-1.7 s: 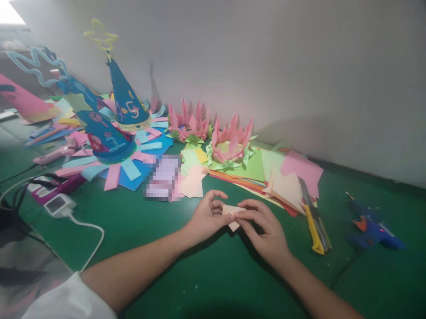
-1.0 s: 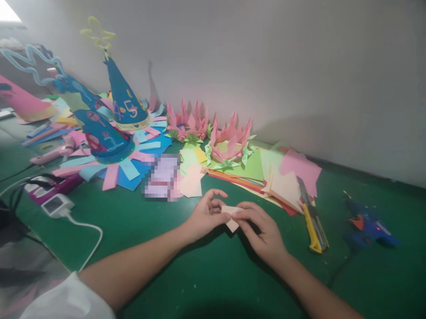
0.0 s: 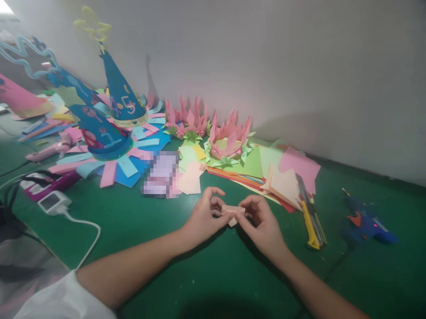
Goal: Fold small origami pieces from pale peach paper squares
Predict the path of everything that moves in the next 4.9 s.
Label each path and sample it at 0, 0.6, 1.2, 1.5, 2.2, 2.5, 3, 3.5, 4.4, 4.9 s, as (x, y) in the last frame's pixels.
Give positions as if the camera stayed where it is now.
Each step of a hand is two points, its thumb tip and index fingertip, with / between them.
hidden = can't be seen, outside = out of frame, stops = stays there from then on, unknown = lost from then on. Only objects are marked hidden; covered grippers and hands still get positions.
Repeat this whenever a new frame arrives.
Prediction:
small pale peach origami paper: (233, 213) (233, 212) (234, 209) (235, 207) (229, 203) stops
left hand: (233, 212)/(222, 196) (235, 211)/(222, 195) (235, 212)/(221, 198) (237, 211)/(231, 206) (234, 201)/(225, 198) (235, 203)/(231, 198) (238, 208)/(235, 203) (238, 211)/(234, 207) (239, 210)/(232, 206) (238, 210)/(230, 203)
right hand: (238, 211)/(243, 207) (236, 211)/(238, 216) (239, 213)/(241, 216) (238, 216)/(238, 217) (234, 213)/(233, 212) (234, 213)/(233, 213) (236, 210)/(239, 217) (236, 209)/(238, 218) (239, 208)/(244, 210) (234, 211)/(239, 217)

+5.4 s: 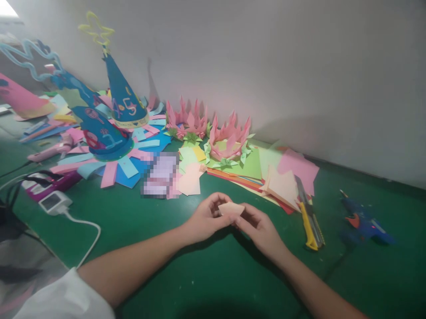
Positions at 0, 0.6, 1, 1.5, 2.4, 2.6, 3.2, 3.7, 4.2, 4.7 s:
small pale peach origami paper: (231, 210) (232, 211) (235, 208) (233, 211) (230, 216) (229, 217) (229, 216) (229, 215) (231, 219) (229, 221)
left hand: (239, 216)/(229, 204) (235, 218)/(230, 213) (237, 208)/(233, 212) (236, 208)/(227, 215) (236, 208)/(228, 216) (236, 209)/(229, 217) (235, 207)/(226, 216) (234, 209)/(228, 215) (236, 210)/(230, 218) (232, 208)/(227, 214)
right hand: (233, 216)/(233, 218) (239, 212)/(241, 206) (239, 208)/(243, 206) (238, 210)/(241, 210) (239, 219)/(229, 215) (240, 220)/(229, 216) (238, 220)/(228, 214) (237, 210)/(234, 207) (233, 213)/(238, 219) (230, 215)/(235, 217)

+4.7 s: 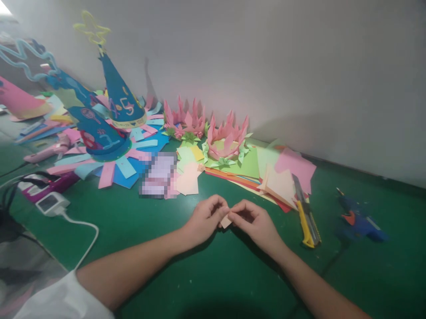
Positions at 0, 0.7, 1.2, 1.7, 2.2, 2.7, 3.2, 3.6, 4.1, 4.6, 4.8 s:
small pale peach origami paper: (226, 220) (228, 214) (227, 211) (226, 215) (226, 215) (226, 217) stops
left hand: (229, 207)/(225, 213) (234, 211)/(229, 204) (230, 207)/(227, 200) (231, 208)/(230, 210) (231, 210)/(228, 212) (230, 211)/(228, 215) (230, 210)/(226, 213) (227, 214)/(226, 217) (226, 218)/(227, 220) (226, 220)/(227, 221) (228, 217)/(229, 216)
right hand: (228, 214)/(232, 216) (232, 208)/(234, 210) (233, 206)/(229, 206) (229, 211)/(231, 211) (228, 210)/(230, 212) (228, 210)/(231, 215) (230, 210)/(230, 209) (231, 213)/(234, 217) (233, 216)/(237, 220) (232, 214)/(231, 216) (233, 216)/(228, 218)

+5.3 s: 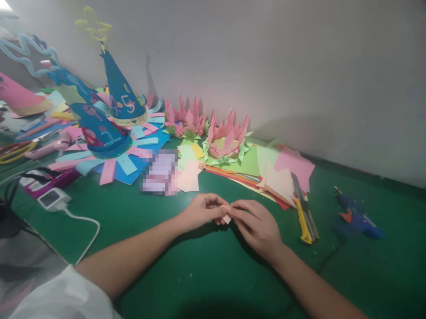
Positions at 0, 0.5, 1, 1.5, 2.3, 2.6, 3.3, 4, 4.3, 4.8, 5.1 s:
small pale peach origami paper: (226, 214) (231, 213) (230, 215) (230, 220) (231, 221) (232, 223) (233, 222) (233, 224) (232, 223) (230, 213) (229, 215)
left hand: (232, 209)/(230, 211) (233, 206)/(228, 201) (230, 210)/(229, 210) (232, 216)/(232, 217) (231, 216)/(230, 218) (231, 219)/(231, 220) (230, 218)/(230, 217) (231, 220)/(232, 219) (234, 219)/(229, 219) (233, 210)/(226, 209) (233, 210)/(228, 210)
right hand: (236, 214)/(226, 212) (238, 204)/(234, 203) (233, 211)/(232, 208) (233, 215)/(235, 215) (235, 215)/(234, 217) (234, 217)/(235, 221) (237, 216)/(238, 220) (239, 219)/(240, 226) (238, 219)/(240, 225) (234, 210)/(235, 211) (232, 211)/(235, 213)

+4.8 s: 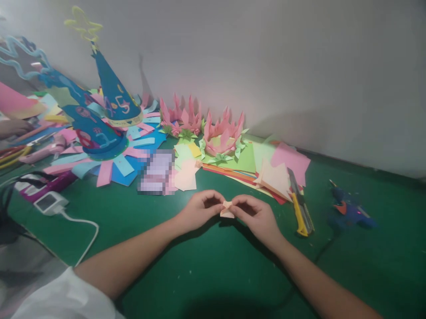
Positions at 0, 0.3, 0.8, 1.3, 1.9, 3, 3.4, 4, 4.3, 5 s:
small pale peach origami paper: (227, 210) (226, 212) (228, 209) (227, 209) (229, 211) (225, 210) (222, 196) (226, 198) stops
left hand: (230, 207)/(224, 206) (230, 207)/(226, 207) (231, 208)/(225, 207) (229, 207)/(227, 202) (229, 208)/(227, 205) (231, 206)/(223, 204) (216, 197)/(219, 197) (222, 202)/(225, 203) (221, 202)/(225, 203) (225, 199)/(228, 197)
right hand: (231, 207)/(232, 208) (229, 208)/(232, 210) (230, 206)/(232, 207) (230, 207)/(231, 203) (230, 206)/(232, 204) (228, 205)/(232, 206) (221, 215)/(219, 214) (226, 205)/(225, 208) (231, 203)/(228, 207) (231, 203)/(229, 207)

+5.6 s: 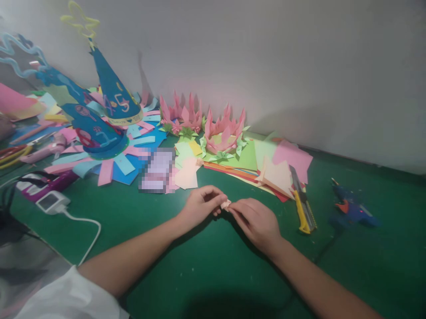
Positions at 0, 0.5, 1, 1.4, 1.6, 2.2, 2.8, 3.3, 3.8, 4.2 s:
left hand: (228, 196)/(225, 201) (231, 205)/(227, 198) (230, 203)/(229, 197) (231, 201)/(229, 210) (232, 200)/(228, 199) (230, 204)/(229, 195) (230, 206)/(232, 200) (234, 204)/(230, 202) (232, 205)/(228, 200) (233, 206)/(232, 201)
right hand: (232, 211)/(226, 209) (234, 199)/(234, 204) (235, 199)/(234, 204) (238, 212)/(232, 212) (234, 207)/(232, 210) (235, 196)/(233, 201) (235, 199)/(233, 202) (237, 209)/(234, 211) (234, 211)/(232, 212) (236, 206)/(234, 208)

